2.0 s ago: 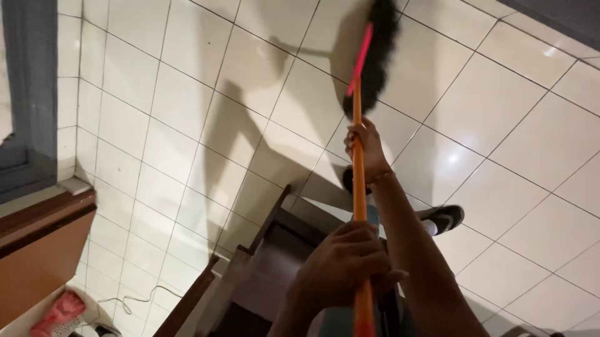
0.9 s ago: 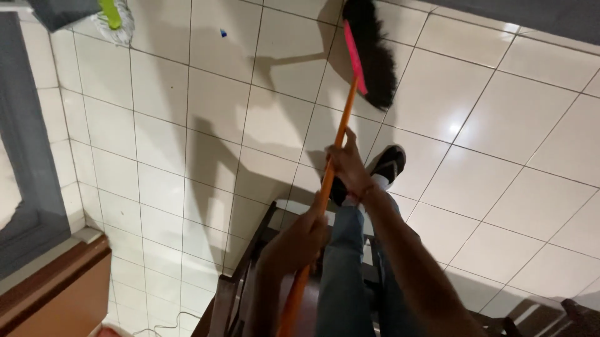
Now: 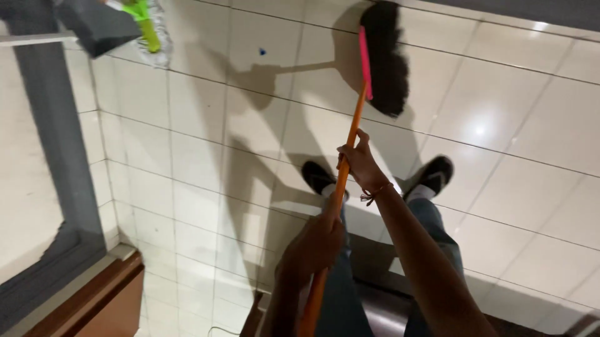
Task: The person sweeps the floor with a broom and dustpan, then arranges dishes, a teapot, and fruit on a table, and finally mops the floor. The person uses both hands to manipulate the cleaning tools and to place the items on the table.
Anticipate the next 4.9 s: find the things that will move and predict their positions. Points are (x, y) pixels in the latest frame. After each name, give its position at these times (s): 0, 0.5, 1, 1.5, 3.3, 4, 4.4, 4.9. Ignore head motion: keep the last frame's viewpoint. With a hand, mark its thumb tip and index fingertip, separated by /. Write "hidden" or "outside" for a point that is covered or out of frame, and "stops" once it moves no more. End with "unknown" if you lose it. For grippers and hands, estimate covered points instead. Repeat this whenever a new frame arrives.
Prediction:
broom with orange handle and pink head: (354, 126) (323, 150) (215, 110) (265, 152) (241, 247) (208, 218) (164, 168) (187, 226)
left hand: (342, 219)/(334, 189) (262, 212)/(271, 197) (202, 197)/(208, 192) (221, 205)/(232, 205) unknown
right hand: (341, 148)/(357, 129) (325, 162)/(340, 153) (220, 123)/(237, 105) (273, 160)/(288, 151) (241, 263)/(247, 240) (259, 192)/(260, 184) (230, 141)/(227, 126) (233, 213)/(235, 206)

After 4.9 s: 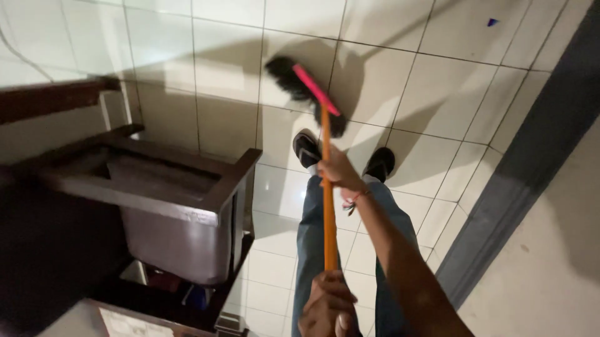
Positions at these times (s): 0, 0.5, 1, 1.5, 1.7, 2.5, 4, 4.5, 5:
broom with orange handle and pink head: (326, 150) (333, 105) (388, 93) (515, 131) (525, 191) outside outside outside outside
left hand: (347, 305)/(351, 313) (269, 270)/(270, 279) (330, 224)/(331, 236) (510, 209)/(471, 227) (556, 191)/(511, 203) unknown
right hand: (322, 161)/(321, 149) (322, 126)/(340, 109) (368, 111)/(382, 99) (444, 141)/(450, 138) (448, 182)/(447, 183) (536, 7)/(535, 15) outside outside outside

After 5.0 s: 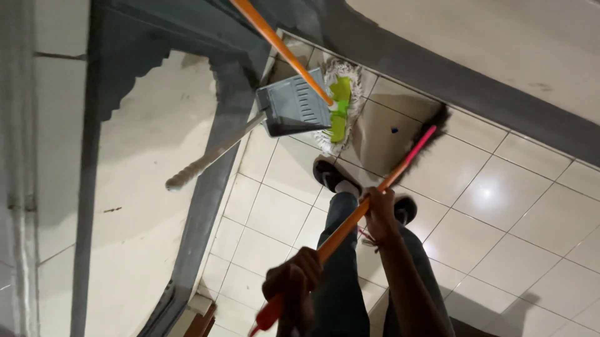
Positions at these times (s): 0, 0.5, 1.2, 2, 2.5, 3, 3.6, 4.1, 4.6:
broom with orange handle and pink head: (384, 185) (427, 228) (445, 243) (397, 254) (402, 281) (427, 292) (449, 299) (459, 314) (423, 308)
left hand: (302, 308)/(310, 326) outside outside outside outside outside outside unknown
right hand: (367, 190)/(375, 188) (391, 226)/(400, 215) (395, 237)/(405, 220) (371, 240)/(380, 223) (376, 258)/(385, 246) (402, 281)/(413, 269) (426, 291)/(430, 278) (449, 321)/(456, 307) (390, 283)/(393, 271)

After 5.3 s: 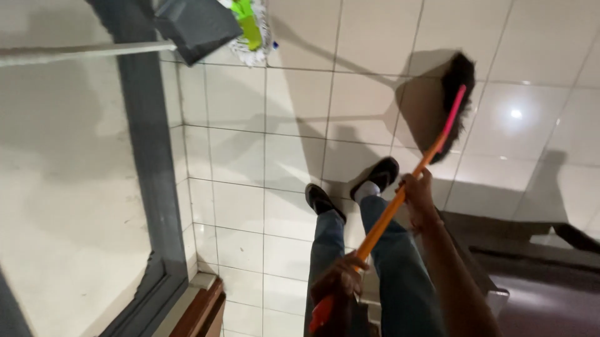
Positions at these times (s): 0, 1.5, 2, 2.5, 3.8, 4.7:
broom with orange handle and pink head: (418, 170) (217, 186) (232, 137) (296, 120) (182, 94) (23, 101)
left hand: (334, 272)/(349, 276) (148, 331)/outside unknown
right hand: (407, 176)/(416, 169) (238, 186)/(240, 182) (225, 146)/(230, 142) (298, 142)/(304, 140) (190, 117)/(196, 114) (153, 152)/(155, 123)

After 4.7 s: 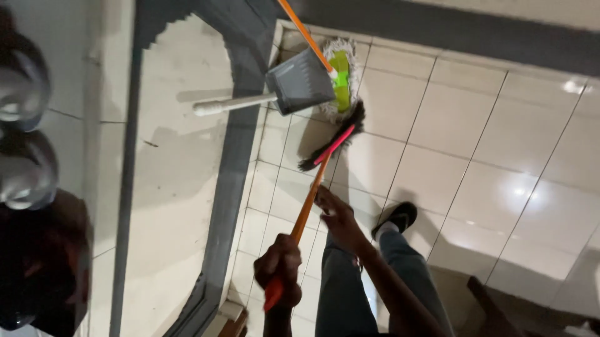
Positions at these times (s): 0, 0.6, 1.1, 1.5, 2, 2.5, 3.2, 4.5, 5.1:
broom with orange handle and pink head: (317, 183) (315, 158) (361, 173) (424, 145) (406, 164) (420, 154) (424, 173) (383, 210) (318, 189)
gray dustpan with long white handle: (291, 88) (291, 88) (290, 92) (279, 126) (300, 165) (312, 162) (320, 169) (297, 192) (283, 206)
left hand: (289, 251)/(295, 261) (252, 174)/(245, 159) (218, 97)/(209, 95) (231, 147)/(219, 143) (274, 181)/(263, 179) (293, 189)/(285, 187) (300, 206)/(295, 206) (269, 234)/(264, 235) (251, 253)/(247, 253)
right hand: (320, 210)/(321, 186) (327, 175)/(319, 169) (407, 219)/(393, 222) (440, 204)/(447, 197) (428, 230)/(435, 218) (439, 217)/(445, 201) (442, 234)/(450, 219) (401, 276)/(405, 271) (356, 257)/(359, 242)

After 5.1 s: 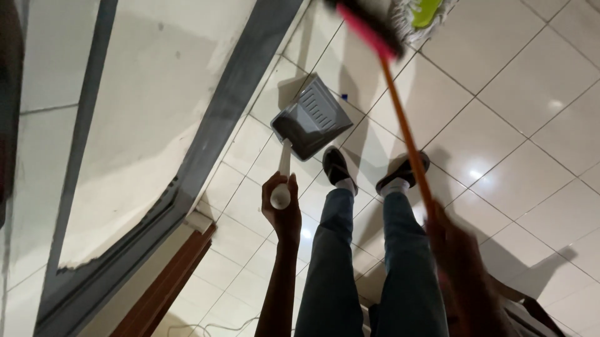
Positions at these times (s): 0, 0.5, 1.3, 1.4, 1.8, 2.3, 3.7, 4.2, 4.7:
broom with orange handle and pink head: (401, 117) (364, 161) (352, 191) (367, 184) (375, 185) (546, 143) (554, 180) (505, 182) (545, 202)
gray dustpan with long white handle: (304, 125) (295, 134) (299, 141) (296, 139) (302, 143) (374, 124) (483, 106) (492, 131) (419, 159)
small blue scrap: (344, 96) (330, 113) (311, 135) (309, 137) (313, 139) (379, 126) (486, 104) (489, 130) (422, 159)
left hand: (294, 179)/(287, 178) (279, 185)/(273, 184) (265, 197)/(260, 195) (260, 200)/(253, 198) (252, 205)/(245, 201) (310, 192)/(302, 187) (435, 168)/(425, 166) (442, 188)/(435, 186) (379, 211)/(372, 209)
right hand: (430, 220)/(435, 203) (396, 234)/(398, 222) (397, 285)/(396, 272) (412, 289)/(414, 275) (413, 261)/(411, 255) (531, 234)/(546, 219) (572, 273)/(577, 259) (513, 260)/(515, 246) (517, 271)/(520, 262)

